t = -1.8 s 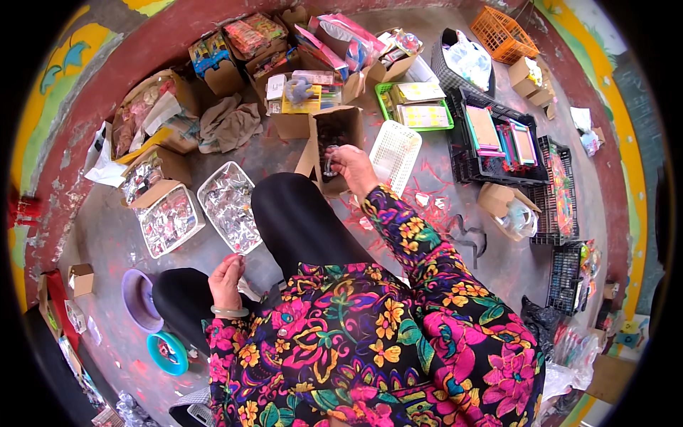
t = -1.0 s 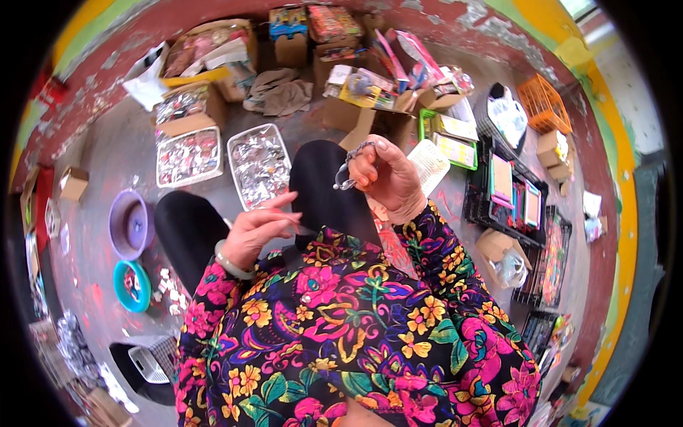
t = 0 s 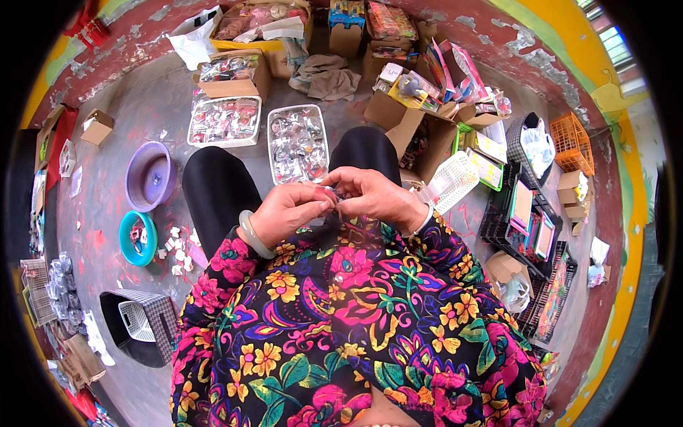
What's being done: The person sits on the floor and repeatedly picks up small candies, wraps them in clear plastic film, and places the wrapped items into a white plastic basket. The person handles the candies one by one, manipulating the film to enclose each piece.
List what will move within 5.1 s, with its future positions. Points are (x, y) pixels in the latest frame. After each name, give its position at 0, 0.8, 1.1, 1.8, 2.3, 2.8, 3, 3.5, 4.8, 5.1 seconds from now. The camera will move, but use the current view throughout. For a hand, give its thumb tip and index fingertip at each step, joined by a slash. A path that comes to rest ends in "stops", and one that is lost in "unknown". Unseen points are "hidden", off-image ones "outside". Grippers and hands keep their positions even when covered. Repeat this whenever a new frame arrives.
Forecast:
gray beaded hair tie: (335, 193) (324, 186) (327, 187) (330, 193) (332, 198) (325, 176) (327, 178) (325, 193) hidden hidden
small clear plastic bag with red strip: (329, 207) (318, 206) (318, 207) (321, 205) (322, 199) (318, 192) (319, 194) (318, 196) (314, 204) (312, 204)
left hand: (325, 204)/(334, 204) (320, 191)/(321, 197) (317, 191)/(322, 195) (322, 186)/(335, 183) (327, 196)/(339, 189) (317, 186)/(325, 175) (320, 187)/(328, 174) (314, 179)/(329, 174) stops
right hand: (337, 207)/(322, 188) (337, 184)/(335, 180) (343, 188)/(343, 186) (341, 198)/(341, 195) (341, 190)/(329, 186) (346, 164)/(333, 145) (342, 167)/(338, 155) (339, 177)/(332, 170) (332, 198)/(328, 192) (325, 200)/(315, 190)

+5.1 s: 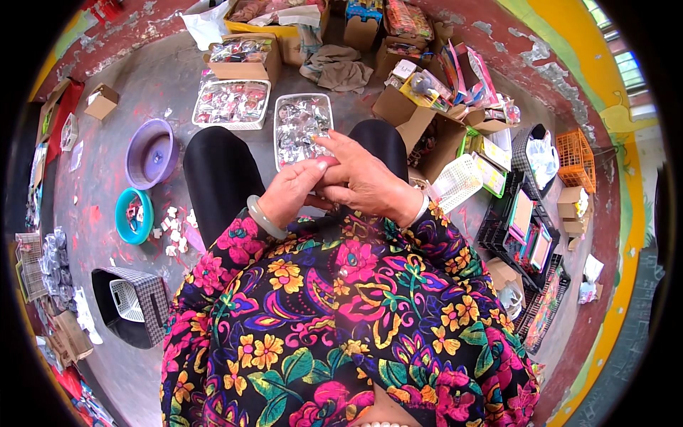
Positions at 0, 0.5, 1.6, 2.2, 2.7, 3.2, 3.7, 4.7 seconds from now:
small clear plastic bag with red strip: (317, 194) (319, 174) (319, 170) (320, 176) (321, 170) (325, 194) stops
left hand: (319, 164)/(336, 166) (298, 147)/(319, 146) (305, 160)/(316, 154) (305, 159)/(316, 155) (305, 157)/(315, 154) (325, 177)/(331, 168) (323, 180)/(332, 173) (324, 182)/(327, 181)
right hand: (331, 190)/(322, 179) (336, 167)/(337, 164) (334, 167)/(331, 171) (333, 174)/(327, 180) (346, 175)/(344, 173) (337, 173)/(337, 168) (337, 177)/(338, 173) (340, 177)/(337, 175)

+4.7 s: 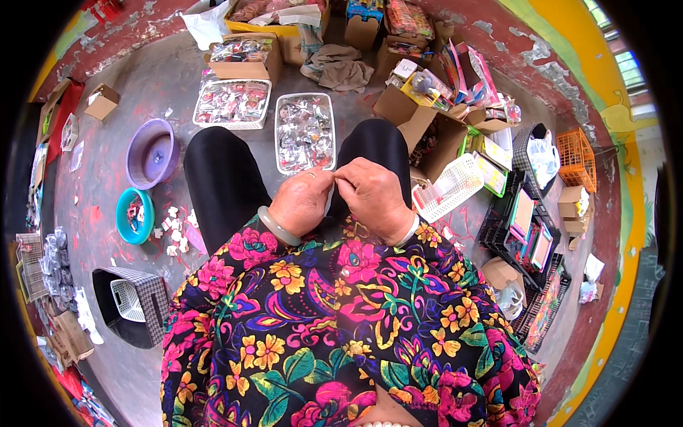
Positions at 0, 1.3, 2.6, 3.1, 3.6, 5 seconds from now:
small clear plastic bag with red strip: (330, 195) (337, 186) (321, 175) (321, 182) stops
left hand: (327, 183)/(331, 182) (334, 183)/(340, 175) (306, 163)/(318, 165) (306, 168)/(317, 171) (311, 169)/(321, 172) (308, 164)/(322, 168)
right hand: (343, 179)/(340, 176) (349, 175)/(346, 171) (473, 220)/(472, 218) (453, 245)/(453, 245) (454, 242)/(452, 241) (477, 236)/(470, 245)

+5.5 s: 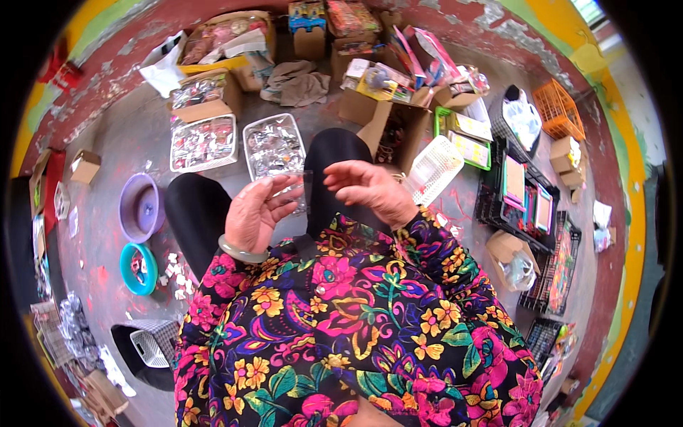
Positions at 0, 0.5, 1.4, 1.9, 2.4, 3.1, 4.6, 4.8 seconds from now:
gray beaded hair tie: (290, 194) (301, 198) (317, 215) (315, 211) (309, 206) (293, 197) hidden hidden
small clear plastic bag with red strip: (293, 192) (300, 192) (317, 209) (315, 207) (309, 202) (293, 195) hidden hidden
left hand: (265, 181)/(282, 177) (280, 185)/(292, 178) (280, 195)/(295, 182) (286, 189)/(293, 188) (290, 190)/(295, 187) (295, 197)/(295, 181) (261, 179)/(261, 175) (271, 158)/(271, 156)
right hand: (342, 192)/(332, 173) (317, 183)/(312, 182) (326, 189)/(312, 185) (322, 187)/(308, 180) (312, 187)/(311, 185) (316, 188)/(314, 185) (338, 170)/(332, 160) (329, 180)/(322, 173)

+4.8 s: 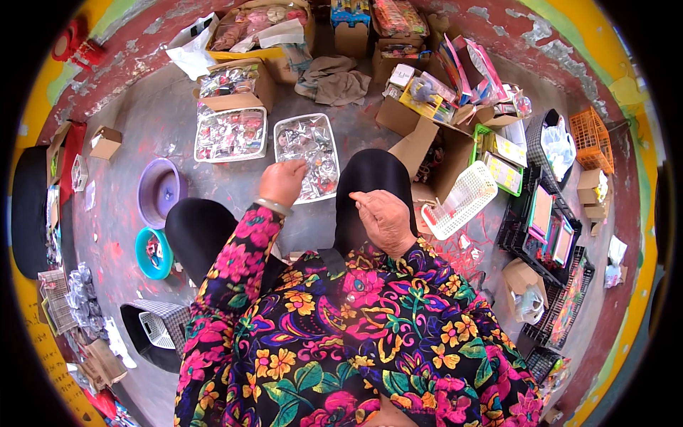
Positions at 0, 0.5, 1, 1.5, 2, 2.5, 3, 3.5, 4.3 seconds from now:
left hand: (304, 166)/(303, 164) (292, 148)/(291, 145) (288, 163)/(287, 162) (303, 145)/(309, 150) (295, 208)/(293, 225) (298, 206)/(297, 222) (301, 207)/(301, 223) (300, 208)/(299, 225) (304, 208)/(304, 220)
right hand: (363, 203)/(358, 196) (363, 206)/(358, 196) (360, 207)/(354, 196) (363, 210)/(361, 202) (468, 223)/(468, 218) (437, 210)/(440, 214) (433, 211)/(435, 213) (445, 214)/(443, 215) (470, 203)/(467, 205)

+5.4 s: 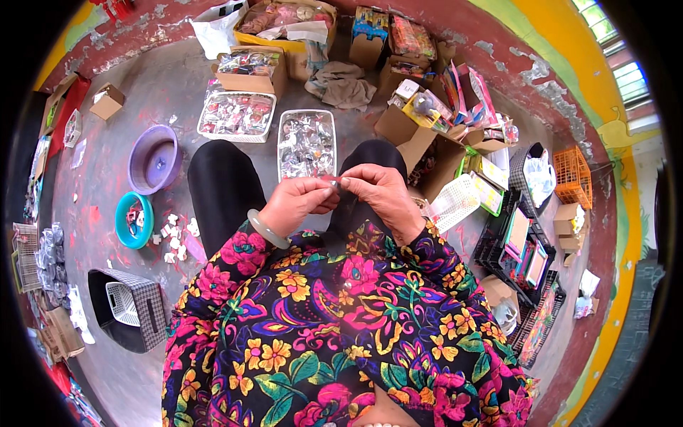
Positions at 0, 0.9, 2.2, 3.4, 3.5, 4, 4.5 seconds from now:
small clear plastic bag with red strip: (331, 192) (328, 196) (308, 197) (315, 188) (314, 188) (324, 193) (323, 193)
teal beaded hair tie: hidden hidden hidden (434, 169) (429, 169) (361, 191) (358, 197)
left hand: (325, 189)/(334, 188) (324, 194)/(330, 194) (309, 188)/(314, 187) (310, 191)/(314, 189) (311, 191)/(316, 188) (316, 193)/(320, 190) (317, 195)/(319, 196)
right hand: (348, 178)/(344, 177) (341, 196)/(337, 190) (423, 170)/(422, 165) (451, 161)/(446, 157) (448, 161)/(441, 157) (362, 182)/(360, 177) (360, 188)/(353, 182)

